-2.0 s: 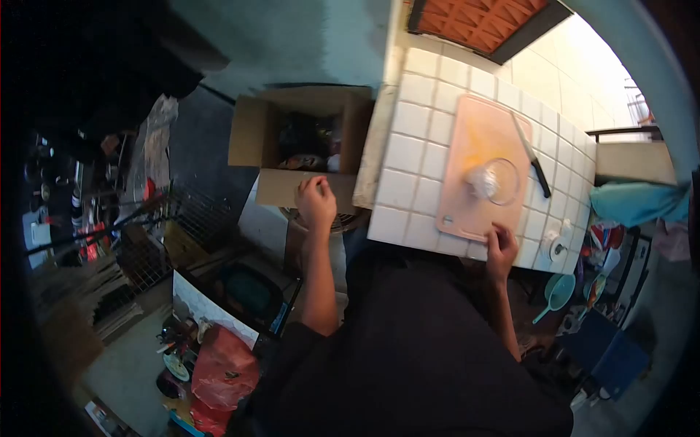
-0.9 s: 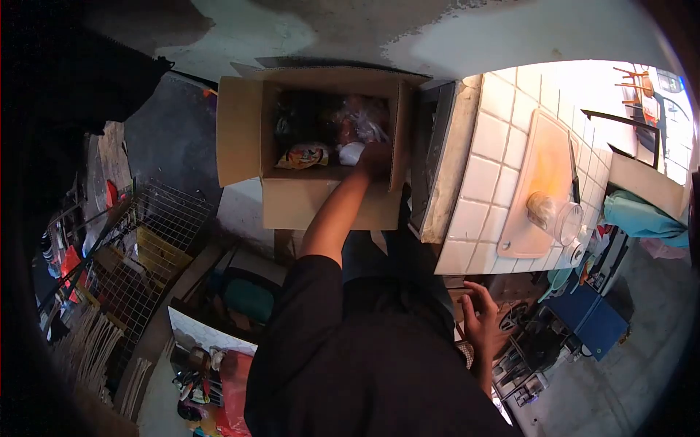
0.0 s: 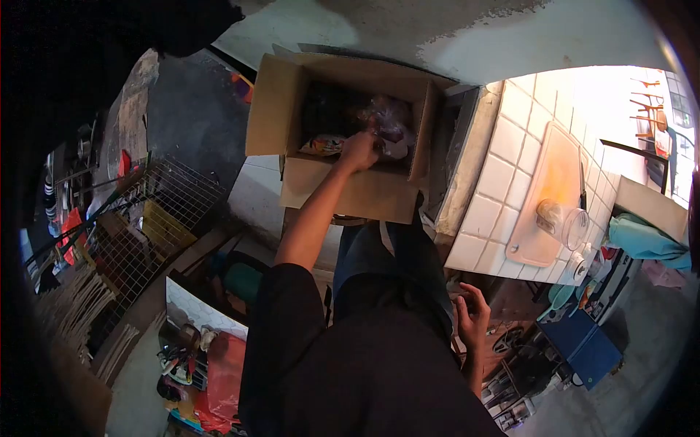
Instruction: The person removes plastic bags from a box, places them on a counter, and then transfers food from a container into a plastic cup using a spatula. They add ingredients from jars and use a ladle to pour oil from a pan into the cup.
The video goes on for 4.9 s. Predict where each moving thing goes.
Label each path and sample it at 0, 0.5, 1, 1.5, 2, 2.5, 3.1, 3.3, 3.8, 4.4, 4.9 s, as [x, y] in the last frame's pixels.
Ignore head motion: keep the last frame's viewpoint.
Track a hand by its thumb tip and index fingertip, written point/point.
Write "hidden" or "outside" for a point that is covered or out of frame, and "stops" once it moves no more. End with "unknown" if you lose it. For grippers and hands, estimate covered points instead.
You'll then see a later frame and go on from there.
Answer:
small white plastic bag: [392, 147] [341, 176] [312, 411] [312, 435] outside [273, 436] [248, 424] [239, 416] [224, 401] [215, 387] [216, 393]
left hand: [378, 152]/[380, 148] [333, 182]/[332, 169] [302, 404]/[296, 399] [317, 430]/[314, 429] [301, 436]/[298, 435] [277, 434]/[274, 433] [247, 425]/[245, 422] [240, 416]/[233, 414] [247, 392]/[238, 388] stops
right hand: [459, 297]/[462, 285] [458, 300]/[458, 286] [392, 347]/[379, 341] [307, 392]/[301, 387] [299, 435]/[290, 435] [274, 433]/[271, 433] [249, 423]/[246, 423] [240, 417]/[237, 417] [224, 404]/[221, 403] [209, 390]/[206, 387] [211, 398]/[210, 394]

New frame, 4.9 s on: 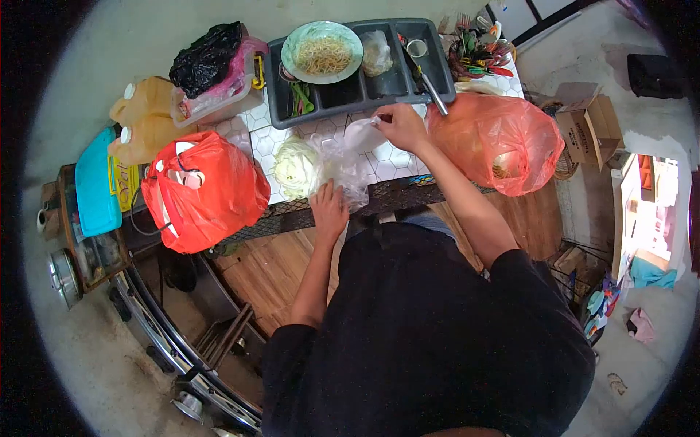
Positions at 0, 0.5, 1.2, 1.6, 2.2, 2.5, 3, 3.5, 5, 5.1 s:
crumpled clear plastic bag: [348, 177] [355, 187] [355, 187] [347, 177] [360, 196] [352, 189] [372, 190] [391, 187] [243, 251] [238, 246]
small orange chili: [389, 141] [389, 141] [390, 145] [391, 148] [317, 161] [328, 153] [328, 153] [328, 153] hidden hidden
left hand: [345, 203]/[340, 184] [356, 122]/[342, 111] [352, 115]/[341, 114] [325, 180]/[304, 183] [352, 199]/[348, 194] [344, 197]/[342, 193] [371, 192]/[367, 179] [400, 207]/[397, 195] [236, 265]/[234, 253] [227, 259]/[226, 249]
right hand: [376, 121]/[375, 118] [356, 112]/[356, 104] [388, 137]/[390, 126] [383, 147]/[388, 149] [318, 162]/[322, 158] [338, 170]/[333, 156] [376, 206]/[373, 184] [411, 206]/[404, 189] [163, 188]/[157, 148] [163, 195]/[153, 159]

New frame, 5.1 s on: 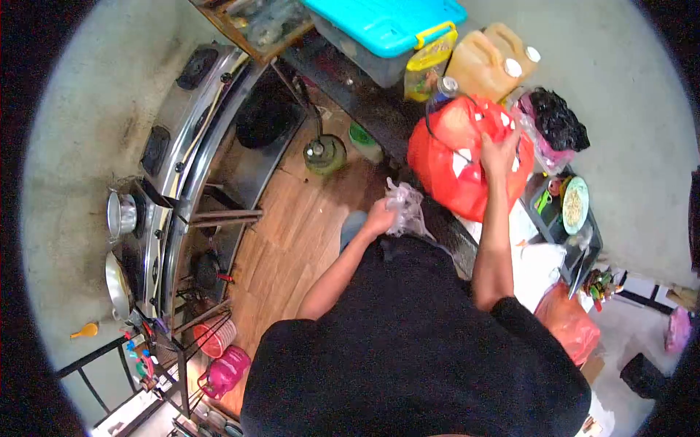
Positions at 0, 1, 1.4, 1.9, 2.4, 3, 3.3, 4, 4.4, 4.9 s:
crumpled clear plastic bag: [406, 210] [396, 172] [378, 167] [374, 154] [364, 135] [267, 201] [248, 284] [246, 355] [237, 349] [218, 340]
tied bright red bag with black cord: [469, 156] outside outside outside outside outside stops
left hand: [397, 208]/[401, 200] [352, 152]/[375, 128] [341, 150]/[353, 133] [340, 139]/[352, 120] [332, 123]/[337, 112] [231, 215]/[228, 206] [227, 326]/[221, 328] [228, 391]/[230, 389] [246, 419]/[251, 415] [242, 434]/[246, 430]

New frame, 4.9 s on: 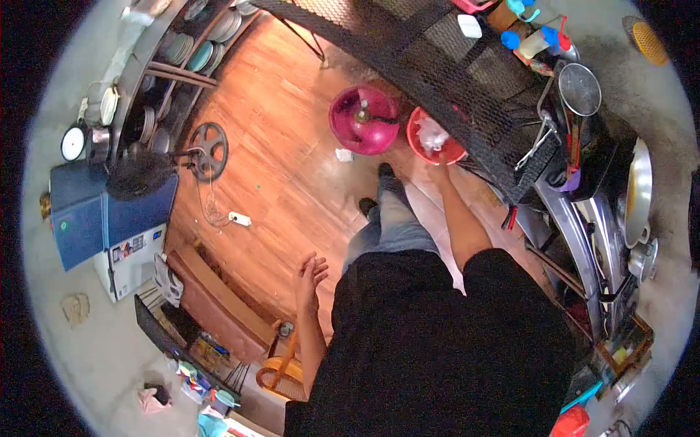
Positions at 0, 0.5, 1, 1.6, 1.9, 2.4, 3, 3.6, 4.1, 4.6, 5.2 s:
left hand: [311, 259]/[314, 254] [310, 184]/[317, 183] [294, 186]/[302, 187] [282, 156]/[291, 157] [267, 149]/[271, 153] [363, 333]/[394, 327] [335, 432]/[344, 436] [387, 435]/[396, 434] outside/[403, 436] outside outside
right hand: [423, 163]/[433, 153] [440, 131]/[413, 139] [408, 118]/[417, 127] [360, 135]/[360, 140] [348, 153]/[341, 161] [391, 338]/[390, 313] [361, 412]/[374, 404] outside/[393, 435] outside outside outside

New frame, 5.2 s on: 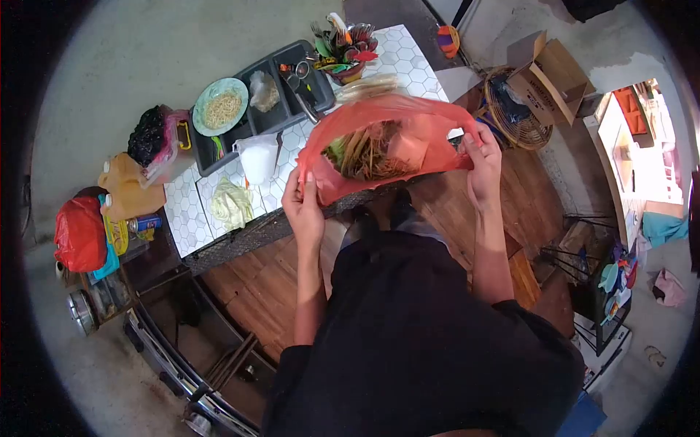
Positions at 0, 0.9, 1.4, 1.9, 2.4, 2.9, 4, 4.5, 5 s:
translucent red bag of vegetables: [383, 145] [399, 137] [384, 133] [393, 126] [404, 125] [423, 108] [408, 95] [405, 118] [456, 121]
long clear packet of pale food: [367, 88] [365, 88] [358, 97] [444, 47] [379, 145] [413, 82] [423, 106] hidden hidden
left hand: [310, 172]/[315, 163] [374, 160]/[358, 139] [365, 168]/[344, 141] [374, 165]/[355, 134] [376, 164]/[357, 133] [386, 113]/[365, 82] [320, 134]/[315, 132] [422, 110]/[418, 109] [437, 113]/[428, 110]
right hand: [466, 134]/[461, 126] [393, 92]/[387, 77] [373, 102]/[364, 87] [445, 76]/[437, 64] [391, 164]/[378, 136] [429, 93]/[429, 82] [479, 90]/[498, 75] [383, 152]/[380, 146] [533, 217]/[528, 213]

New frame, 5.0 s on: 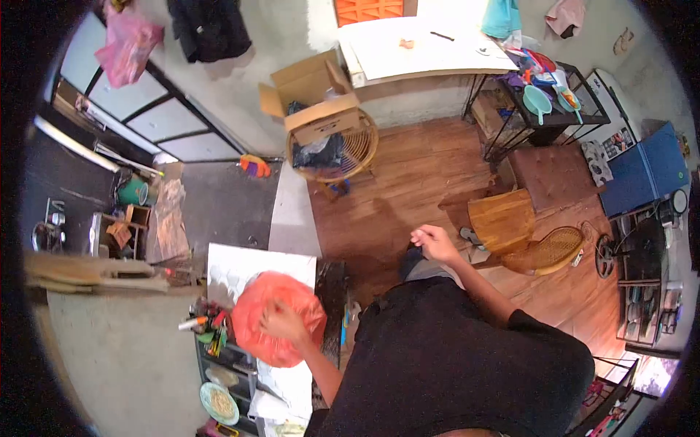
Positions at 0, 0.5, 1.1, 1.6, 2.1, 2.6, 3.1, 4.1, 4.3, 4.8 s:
translucent red bag of vegetables: [277, 318] [306, 272] hidden hidden hidden hidden hidden hidden hidden hidden
clear plastic blender cup: [407, 42] [407, 42] [407, 42] [442, 66] [552, 216] [567, 316] [584, 344] [642, 313] [652, 312] [660, 314]
left hand: [277, 300]/[274, 302] [367, 155]/[364, 154] [416, 45]/[390, 33] [452, 65]/[442, 49] [550, 219]/[561, 210] [576, 303]/[572, 318] [599, 332]/[595, 348] [650, 305]/[648, 315] [660, 303]/[657, 312] [666, 307]/[663, 314]
right hand: [415, 234]/[411, 236] [469, 137]/[470, 149] [453, 74]/[454, 83] [466, 75]/[463, 78] [559, 198]/[582, 209] [584, 311]/[593, 325] [613, 370]/[608, 363] [651, 332]/[651, 330] [656, 334]/[656, 333] [661, 341]/[660, 342]

